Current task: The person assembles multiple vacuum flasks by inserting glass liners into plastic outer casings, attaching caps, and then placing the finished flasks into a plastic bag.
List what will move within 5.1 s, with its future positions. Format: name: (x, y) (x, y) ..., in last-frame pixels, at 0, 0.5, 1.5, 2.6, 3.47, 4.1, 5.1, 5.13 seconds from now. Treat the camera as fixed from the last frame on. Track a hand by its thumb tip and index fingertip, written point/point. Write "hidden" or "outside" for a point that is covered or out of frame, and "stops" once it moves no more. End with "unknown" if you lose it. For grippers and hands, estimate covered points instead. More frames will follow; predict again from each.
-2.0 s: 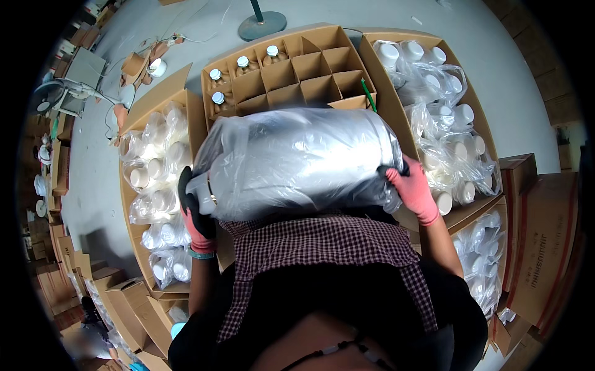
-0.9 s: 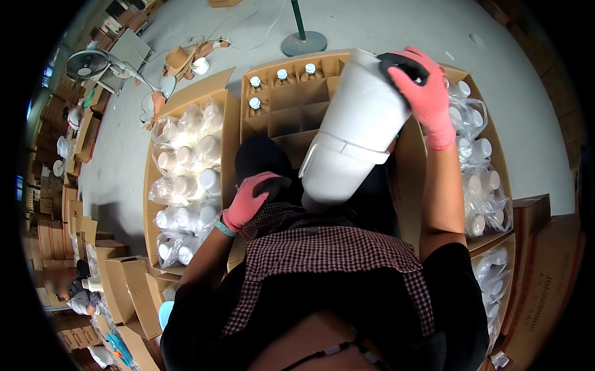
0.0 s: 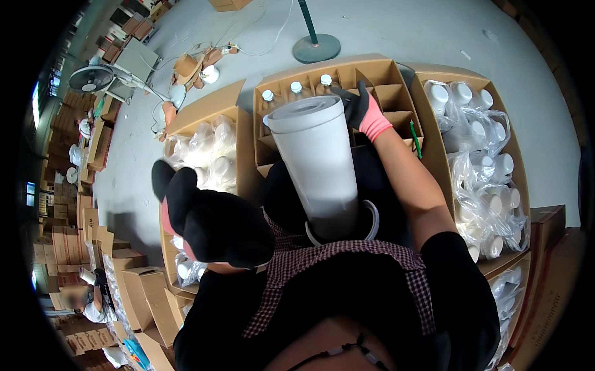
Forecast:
white plastic flask casing: (319, 172) (331, 169) (328, 181) (318, 153) (329, 169) (320, 191) (343, 185) (333, 192)
round white flask base cap: (305, 109) (315, 114) (320, 115) (304, 105) (313, 118) (304, 142) (306, 117) (303, 114)
left hand: (261, 159)/(222, 123) (201, 108)/(212, 87) (312, 129)/(292, 91) (301, 186)/(292, 150) (314, 166)/(291, 109) (282, 149)/(288, 114) (332, 201)/(329, 147) (326, 177)/(314, 116)
right hand: (350, 80)/(322, 91) (380, 79)/(344, 83) (344, 79)/(307, 91) (344, 99)/(339, 84) (326, 113)/(311, 91) (341, 195)/(328, 142) (313, 73)/(279, 98) (306, 65)/(271, 88)

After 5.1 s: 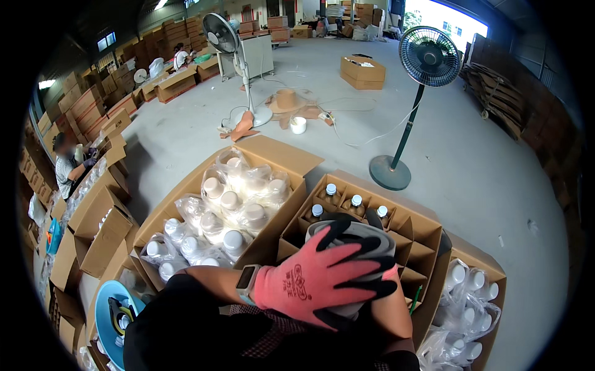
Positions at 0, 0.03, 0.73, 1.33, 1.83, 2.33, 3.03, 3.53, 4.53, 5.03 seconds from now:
white plastic flask casing: (346, 311) (335, 311) (346, 268) (346, 268) (346, 268) (332, 292) (332, 293) (334, 293) (336, 288) (303, 314)
round white flask base cap: (358, 246) (358, 243) (328, 189) (324, 200) (319, 193) (275, 198) (287, 211) (361, 239) (365, 236) (314, 304)
silver glass liner: (382, 215) (382, 215) (382, 215) (377, 208) (393, 181) (369, 199) (344, 248) hidden hidden hidden
left hand: (333, 319)/(363, 285) (343, 301)/(371, 260) (325, 212)/(319, 195) (312, 209)/(314, 202) (325, 208)/(344, 207) (279, 171)/(308, 164) (277, 192)/(295, 185) (340, 242)/(353, 216) (321, 229)/(336, 214) (340, 275)/(357, 262)
right hand: (384, 211)/(346, 212) (383, 201)/(347, 200) (343, 203)/(351, 192) (374, 204)/(381, 199) (404, 170)/(417, 157) (380, 251)/(407, 211) (354, 250)/(347, 228) (384, 256)/(384, 231) (384, 258)/(401, 231) (335, 364)/(310, 330)

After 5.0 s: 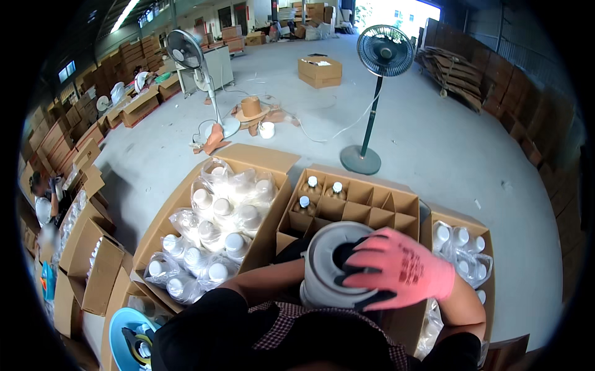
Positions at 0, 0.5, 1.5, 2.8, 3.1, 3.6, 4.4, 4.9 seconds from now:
white plastic flask casing: (324, 288) (384, 280) (351, 301) (390, 301) (364, 308) (359, 302) (355, 300) (377, 276)
round white flask base cap: (342, 258) (417, 251) (402, 297) (431, 291) (407, 306) (404, 296) (402, 287) (407, 246)
left hand: (347, 251)/(358, 238) (350, 304)/(357, 265) (334, 300)/(363, 281) (356, 316)/(376, 280) (332, 311)/(364, 279) (334, 305)/(361, 274) (326, 302)/(355, 273) (351, 311)/(347, 268)
right hand: (371, 308)/(344, 280) (397, 275)/(396, 237) (395, 338)/(380, 289) (415, 278)/(416, 243) (407, 317)/(401, 293) (402, 312)/(409, 290) (401, 309)/(397, 283) (420, 247)/(431, 229)

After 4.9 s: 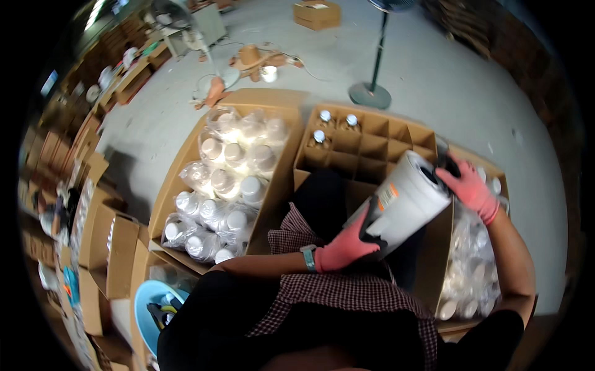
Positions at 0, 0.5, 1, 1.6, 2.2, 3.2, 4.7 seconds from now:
white plastic flask casing: (398, 209) (350, 186) (350, 191) (366, 198) (365, 201) (389, 170) (455, 206)
clear plastic bag: hidden (383, 271) (423, 204) (373, 97) (386, 160) (400, 146) (452, 206)
round white flask base cap: (428, 176) (348, 125) (346, 138) (382, 150) (382, 154) (407, 117) hidden
left hand: (377, 246)/(370, 200) (313, 204)/(319, 199) (307, 168)/(310, 160) (344, 96)/(344, 93) (346, 183)/(344, 164) (362, 202)/(360, 173) (338, 195)/(352, 178)
right hand: (443, 175)/(452, 158) (374, 284)/(396, 276) (430, 200)/(430, 194) (394, 100)/(388, 93) (425, 189)/(428, 179) (399, 243)/(406, 221) (453, 197)/(464, 191)

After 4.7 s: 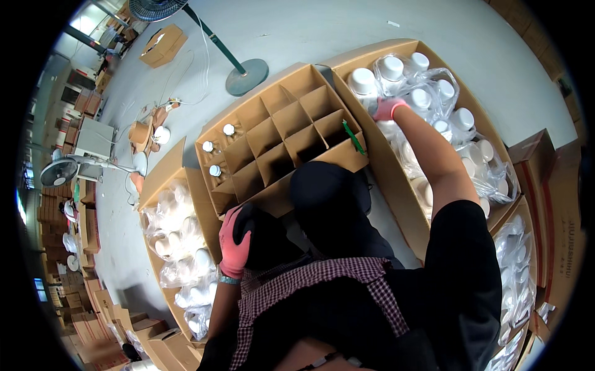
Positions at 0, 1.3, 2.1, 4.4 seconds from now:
white plastic flask casing: (363, 85) (283, 128) (294, 209) (265, 226)
round white flask base cap: hidden hidden (387, 141) (221, 197)
left hand: (248, 232)/(246, 208) (208, 251)/(190, 204) (244, 285)/(209, 262) (244, 273)/(203, 255)
right hand: (378, 113)/(386, 95) (334, 108)/(212, 53) (389, 165)/(396, 139) (243, 151)/(237, 137)

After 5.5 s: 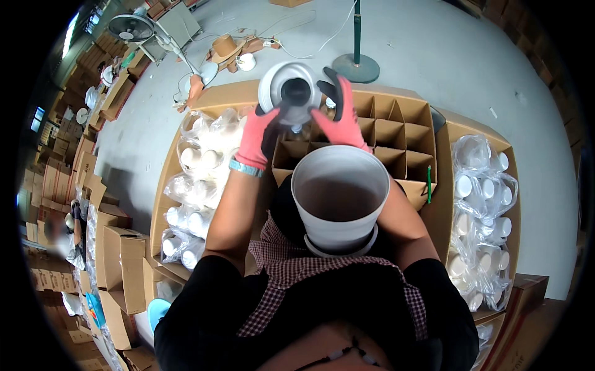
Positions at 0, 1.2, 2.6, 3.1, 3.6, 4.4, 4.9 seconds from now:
white plastic flask casing: (340, 198) (340, 198) (342, 200) (344, 189) (339, 178) (346, 191) (346, 224)
round white flask base cap: (290, 92) (256, 161) (280, 98) (348, 135) (351, 132) (351, 137) (336, 226)
silver glass liner: hidden (296, 126) (328, 145) hidden hidden hidden hidden
left hand: (283, 110)/(281, 94) (239, 161)/(254, 151) (261, 118)/(251, 101) (337, 149)/(335, 122) (392, 189)/(396, 149) (313, 149)/(311, 118) (366, 192)/(374, 177)
right hand: (315, 109)/(323, 77) (294, 122)/(292, 109) (341, 151)/(327, 132) (380, 148)/(369, 125) (387, 112)/(367, 124) (365, 170)/(374, 130) (369, 287)/(343, 252)

